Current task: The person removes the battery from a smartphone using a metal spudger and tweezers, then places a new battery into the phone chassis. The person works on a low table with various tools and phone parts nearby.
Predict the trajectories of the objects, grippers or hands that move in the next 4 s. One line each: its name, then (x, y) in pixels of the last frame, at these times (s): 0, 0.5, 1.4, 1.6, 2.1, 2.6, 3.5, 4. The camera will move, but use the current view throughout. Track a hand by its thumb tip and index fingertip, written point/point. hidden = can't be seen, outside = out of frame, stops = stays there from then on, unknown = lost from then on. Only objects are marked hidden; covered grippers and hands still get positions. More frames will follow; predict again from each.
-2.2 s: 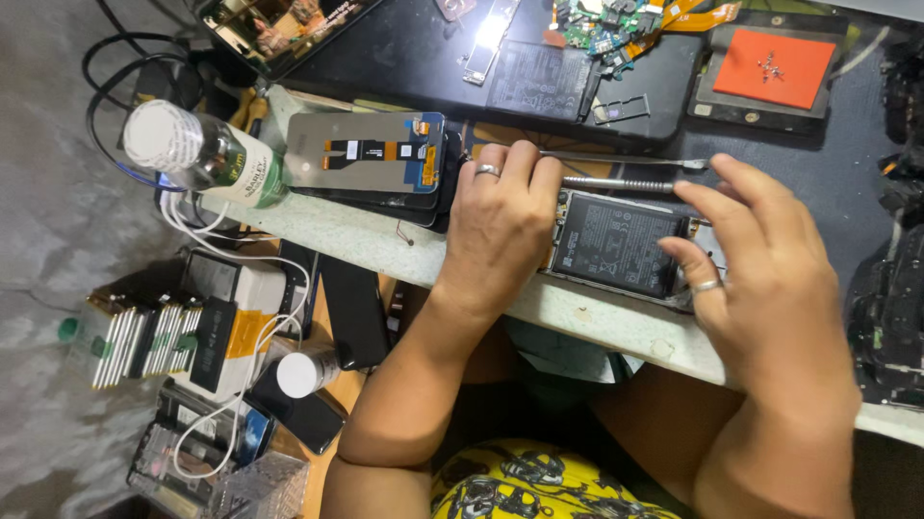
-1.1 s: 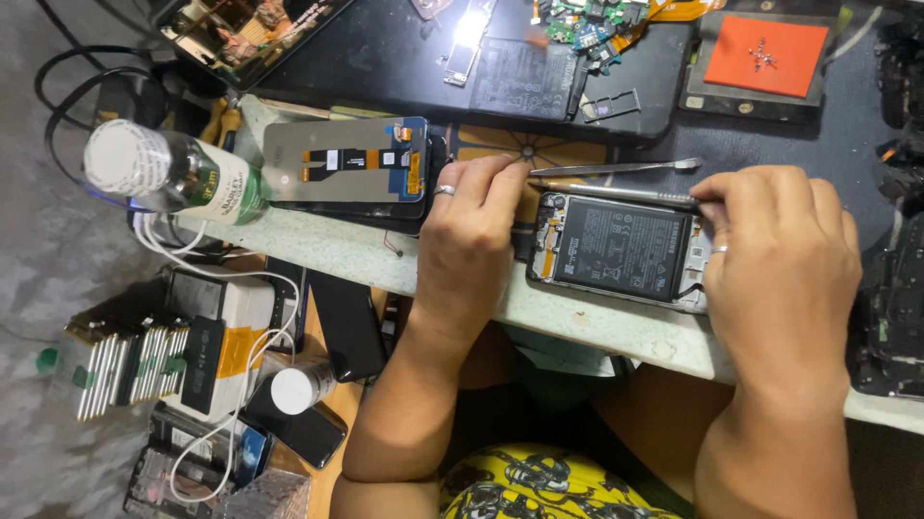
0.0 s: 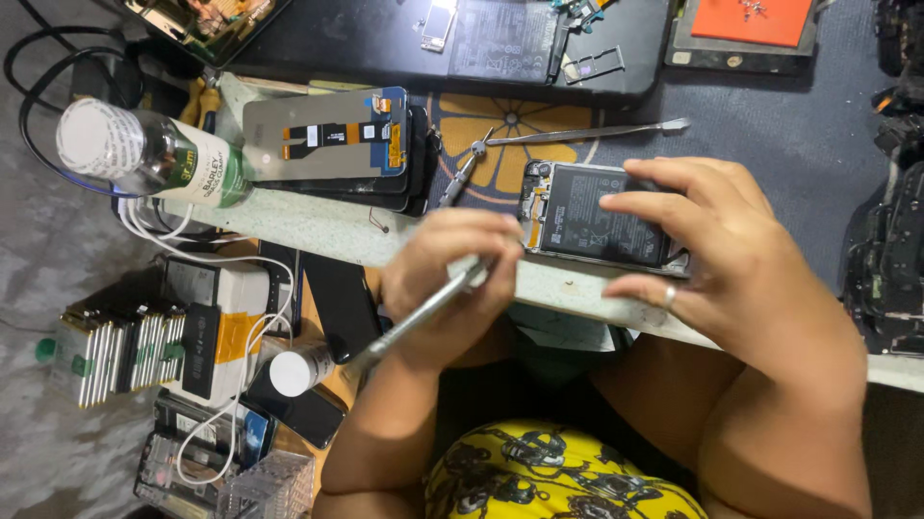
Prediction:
craft knife with ribbed metal handle: (426, 311) (460, 326) (479, 293) (505, 353) (490, 338) (535, 358) (515, 334) (542, 350)
left hand: (521, 246)/(496, 235) (531, 283)/(513, 274) (557, 268)/(539, 264) (567, 289)/(545, 279) (559, 287)/(534, 280) (585, 296)/(559, 301) (586, 291)/(563, 277) (581, 292)/(566, 290)
right hand: (611, 293)/(614, 197) (613, 273)/(616, 196) (616, 276)/(620, 199) (619, 275)/(620, 197) (621, 274)/(624, 200) (624, 274)/(623, 196) (650, 289)/(642, 192) (642, 278)/(648, 185)

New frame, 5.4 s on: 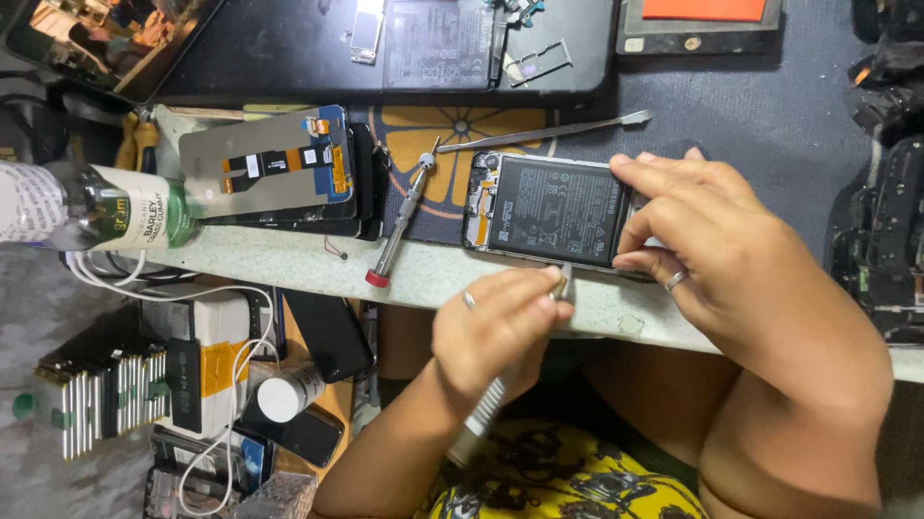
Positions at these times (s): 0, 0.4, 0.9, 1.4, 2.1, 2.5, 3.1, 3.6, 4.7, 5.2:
craft knife with ribbed metal handle: (511, 366) (522, 359) (538, 371) (560, 375) (494, 396) (569, 120) (562, 159) stops
thin flat metal spudger: (543, 133) (543, 133) (543, 133) (543, 133) (543, 133) (557, 136) (579, 141) (596, 148) (595, 271) (464, 335)
left hand: (566, 300)/(547, 301) (578, 304)/(565, 295) (586, 305)/(561, 307) (599, 308)/(574, 326) (557, 313)/(547, 306) (516, 132)/(514, 137) (549, 140)/(538, 148) (565, 136)/(563, 129) (539, 306)/(509, 282) (470, 324)/(437, 309)
right hand: (647, 258)/(639, 237) (646, 252)/(640, 238) (633, 264)/(634, 235) (616, 273)/(611, 219) (621, 268)/(616, 217) (594, 222)/(617, 140) (621, 200)/(625, 151) (665, 176)/(664, 150) (683, 208)/(677, 206) (617, 265)/(615, 215)

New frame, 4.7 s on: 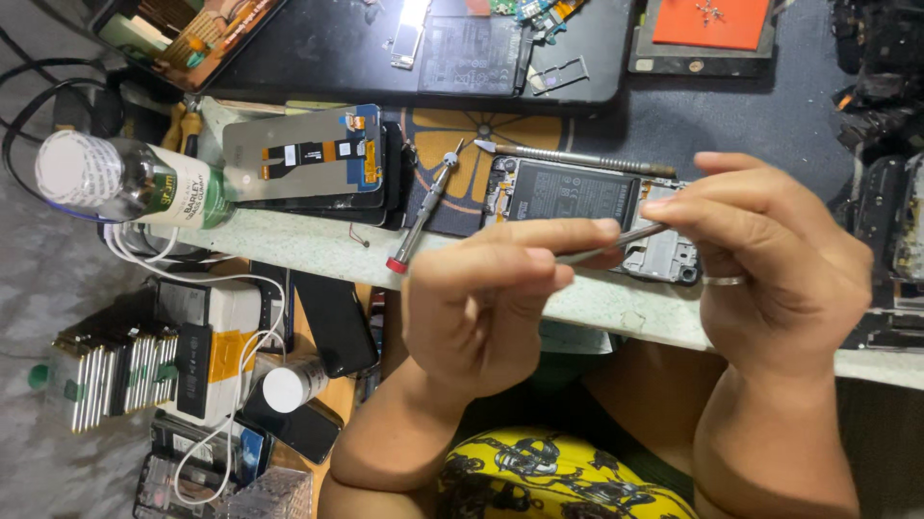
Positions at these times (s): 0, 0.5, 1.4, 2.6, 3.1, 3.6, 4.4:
thin flat metal spudger: (595, 251) (475, 308) (514, 306) (592, 298) (559, 353) (541, 248) (562, 351)
left hand: (546, 271)/(521, 247) (481, 299)/(453, 280) (551, 301)/(533, 281) (577, 295)/(587, 285) (578, 339)/(551, 347) (545, 250)/(538, 232) (565, 354)/(549, 366)
right hand: (674, 204)/(667, 200) (614, 259)/(614, 211) (639, 255)/(636, 241) (636, 261)/(639, 248) (642, 263)/(631, 242) (619, 284)/(617, 193) (613, 279)/(613, 204)

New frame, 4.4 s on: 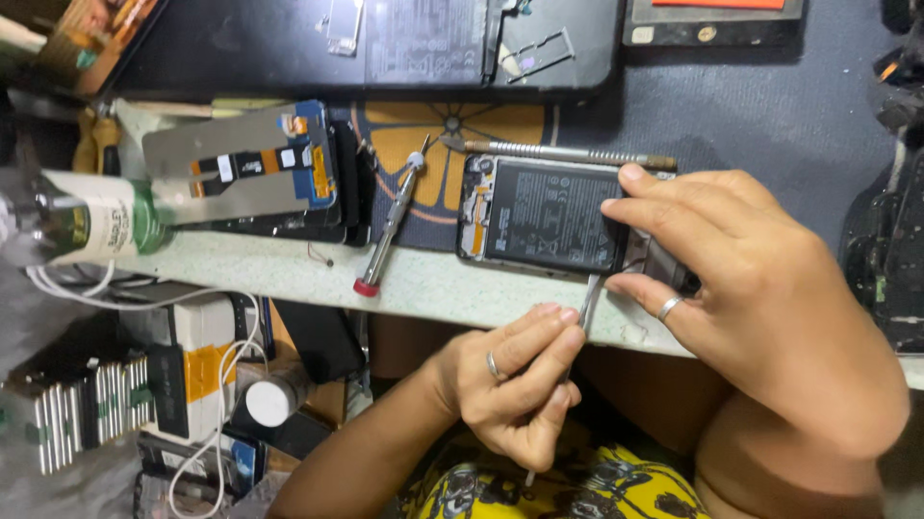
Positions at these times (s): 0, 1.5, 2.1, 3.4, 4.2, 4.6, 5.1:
thin flat metal spudger: (564, 375) (570, 360) (525, 360) (557, 359) (536, 361) (569, 383) (578, 360)
left hand: (567, 373)/(550, 391) (570, 362)/(547, 389) (542, 366)/(540, 340) (560, 355)/(540, 376) (561, 361)/(534, 353) (581, 369)/(557, 383) (584, 350)/(562, 375)

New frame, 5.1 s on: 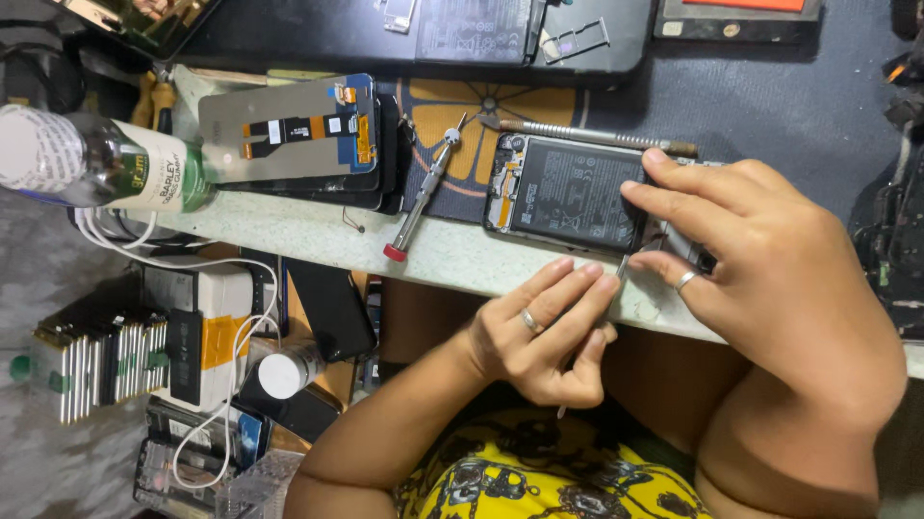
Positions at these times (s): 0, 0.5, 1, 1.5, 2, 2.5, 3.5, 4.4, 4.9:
thin flat metal spudger: (595, 332) (607, 338) (562, 354) (529, 326) (537, 289) (551, 271) (550, 334) (548, 328) (552, 311)
left hand: (601, 324)/(580, 344) (619, 317)/(597, 337) (582, 350)/(553, 350) (553, 320)/(526, 316) (539, 290)/(549, 277) (545, 277)/(560, 263) (562, 323)/(542, 346) (553, 313)/(521, 349) (567, 315)/(540, 335)
right hand: (641, 262)/(634, 184) (646, 255)/(636, 187) (639, 256)/(638, 189) (633, 254)/(635, 197) (632, 256)/(636, 201) (638, 249)/(635, 196) (628, 257)/(630, 197) (626, 262)/(628, 180) (618, 250)/(627, 177)

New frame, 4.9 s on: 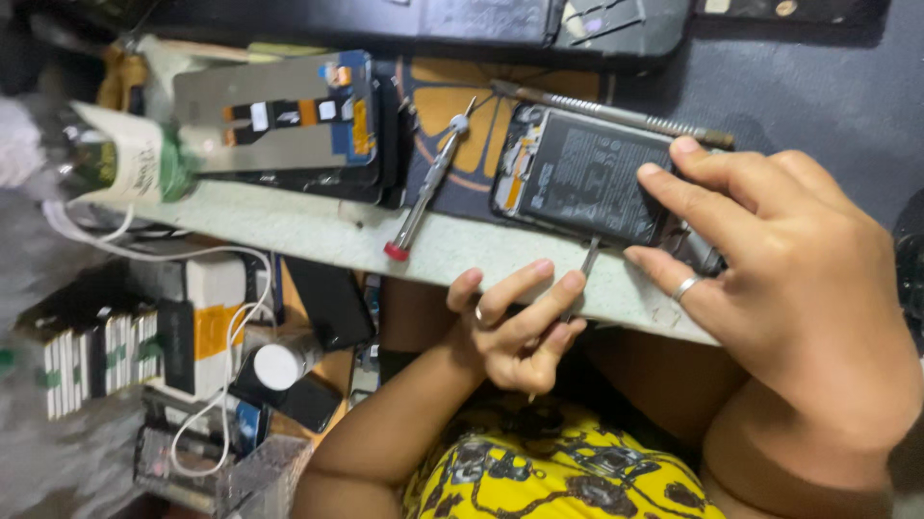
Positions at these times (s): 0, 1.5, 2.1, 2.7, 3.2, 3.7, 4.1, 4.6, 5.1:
opened smartphone with black battery: (609, 185) (616, 250) (626, 245) stops
thin flat metal spudger: (566, 314) (566, 384) (575, 368) (550, 375) (509, 388) (540, 380) (552, 392) (525, 376) (522, 380)
left hand: (582, 319)/(553, 341) (569, 372)/(556, 400) (593, 360)/(561, 385) (567, 364)/(538, 383) (535, 371)/(511, 376) (555, 387)/(542, 371) (560, 384)/(548, 380) (541, 351)/(508, 382) (533, 398)/(523, 408)
right hand: (643, 253)/(659, 174) (611, 310)/(623, 213) (619, 295)/(624, 217) (617, 291)/(621, 214) (610, 293)/(620, 217) (611, 292)/(620, 215) (613, 293)/(620, 217) (611, 293)/(615, 218) (606, 298)/(614, 219)

